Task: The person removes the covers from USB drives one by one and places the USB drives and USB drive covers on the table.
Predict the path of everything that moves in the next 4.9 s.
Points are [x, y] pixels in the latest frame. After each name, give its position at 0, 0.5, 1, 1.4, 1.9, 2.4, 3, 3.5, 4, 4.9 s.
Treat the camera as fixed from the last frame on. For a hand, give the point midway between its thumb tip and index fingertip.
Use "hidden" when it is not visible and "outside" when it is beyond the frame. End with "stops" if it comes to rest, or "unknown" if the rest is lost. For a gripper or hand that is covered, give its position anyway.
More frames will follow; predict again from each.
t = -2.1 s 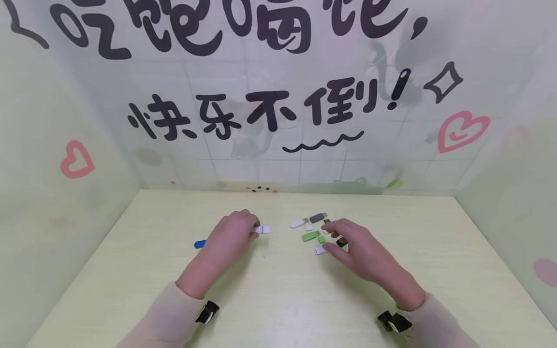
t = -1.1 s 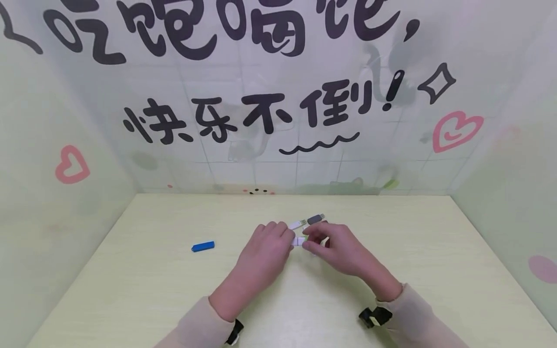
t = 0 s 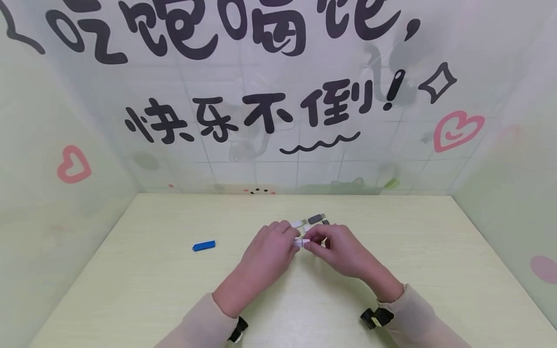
white USB drive: [298, 243] [298, 242] [299, 244] [299, 246] [300, 248] [300, 248] [300, 248] [300, 247] [298, 244] [284, 232]
left hand: [290, 243] [293, 246] [293, 247] [293, 248] [295, 249] [296, 250] [296, 250] [295, 249] [293, 247] [275, 234]

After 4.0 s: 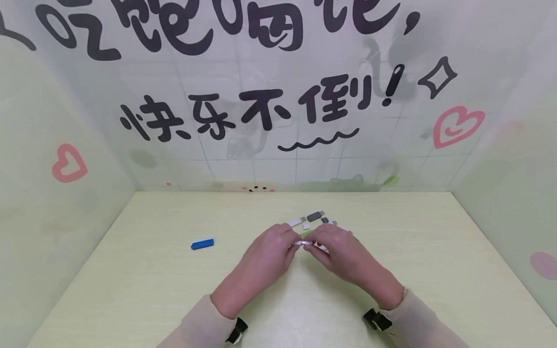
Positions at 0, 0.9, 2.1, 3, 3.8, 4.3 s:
white USB drive: [297, 243] [282, 230] [274, 227] stops
white USB cap: [309, 244] [314, 242] [330, 257] [329, 261] [328, 260] [318, 249]
left hand: [291, 245] [274, 232] [267, 228] [267, 226] [266, 224] [264, 219]
right hand: [297, 246] [304, 246] [322, 260] [322, 264] [320, 263] [311, 253]

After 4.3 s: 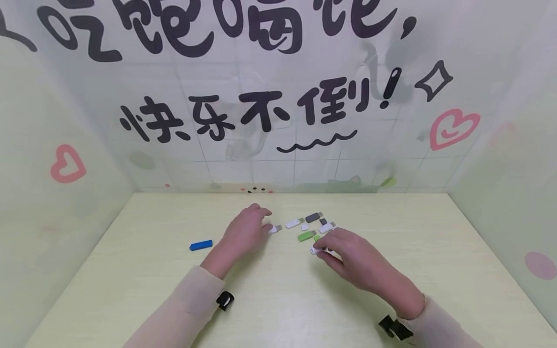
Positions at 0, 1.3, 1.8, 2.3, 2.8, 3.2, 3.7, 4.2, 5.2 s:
white USB cap: [317, 249] [285, 234] stops
left hand: [263, 220] [260, 238] unknown
right hand: [309, 253] [278, 234] [273, 235] [273, 234] [273, 234] [274, 233] [276, 233] [288, 237] [315, 250]

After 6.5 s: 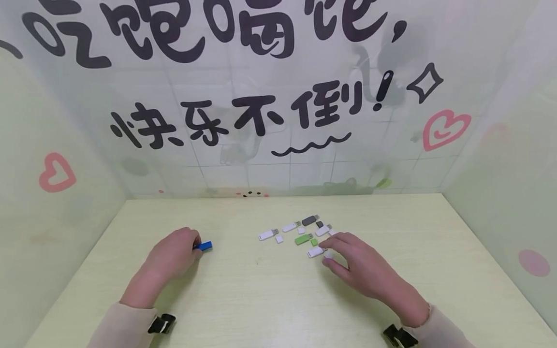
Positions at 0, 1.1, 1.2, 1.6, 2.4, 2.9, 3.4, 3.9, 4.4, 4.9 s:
blue USB drive: [199, 247] [260, 236] [266, 237] [284, 244] [288, 244] [288, 243] [289, 245] stops
blue USB cap: [208, 246] [269, 235] [275, 236] [291, 242] [295, 244] [297, 243] [297, 244] stops
left hand: [194, 251] [251, 241] [256, 242] [273, 246] [279, 247] [280, 247] [280, 248] [282, 250] stops
right hand: [314, 254] [291, 239] [288, 238] [283, 242] [284, 245] [285, 245] [286, 248] stops

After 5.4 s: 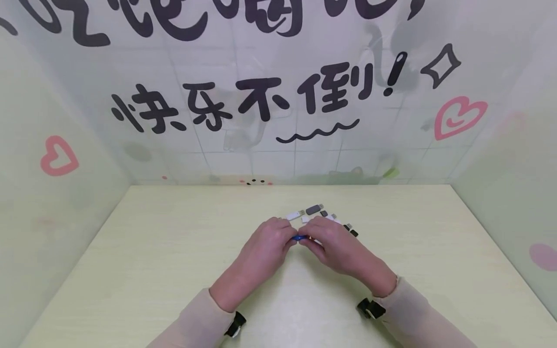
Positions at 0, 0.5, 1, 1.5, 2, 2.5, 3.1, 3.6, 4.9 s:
blue USB drive: [295, 238] [295, 237] [295, 237] [294, 238] [292, 236] [289, 231] [286, 231] [283, 234] [284, 238]
blue USB cap: [303, 237] [303, 236] [303, 236] [303, 237] [306, 235] [309, 231] [314, 228] [320, 236] [324, 243]
left hand: [289, 242] [289, 241] [289, 240] [287, 241] [285, 239] [281, 233] [277, 233] [274, 235] [274, 237]
right hand: [290, 240] [290, 240] [290, 240] [291, 240] [294, 238] [297, 234] [303, 231] [310, 238] [313, 246]

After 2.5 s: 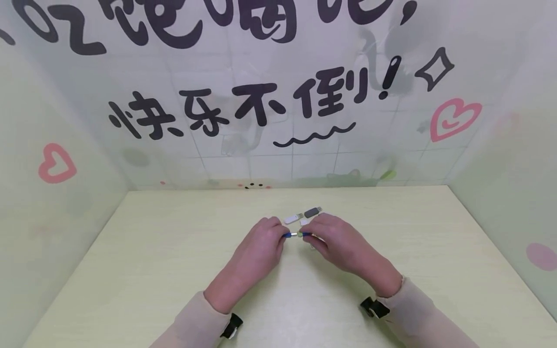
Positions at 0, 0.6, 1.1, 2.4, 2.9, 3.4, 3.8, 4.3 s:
blue USB drive: [287, 235] [284, 235] [282, 237] [282, 242] stops
blue USB cap: [307, 234] [312, 231] [318, 239] [322, 246] [318, 246] [308, 242] [298, 243] [291, 246]
left hand: [279, 237] [275, 236] [272, 239] [272, 241] [271, 237] [265, 233] [258, 235] [253, 236]
right hand: [295, 238] [301, 234] [308, 241] [311, 250] [309, 250] [299, 246] [290, 247] [284, 248]

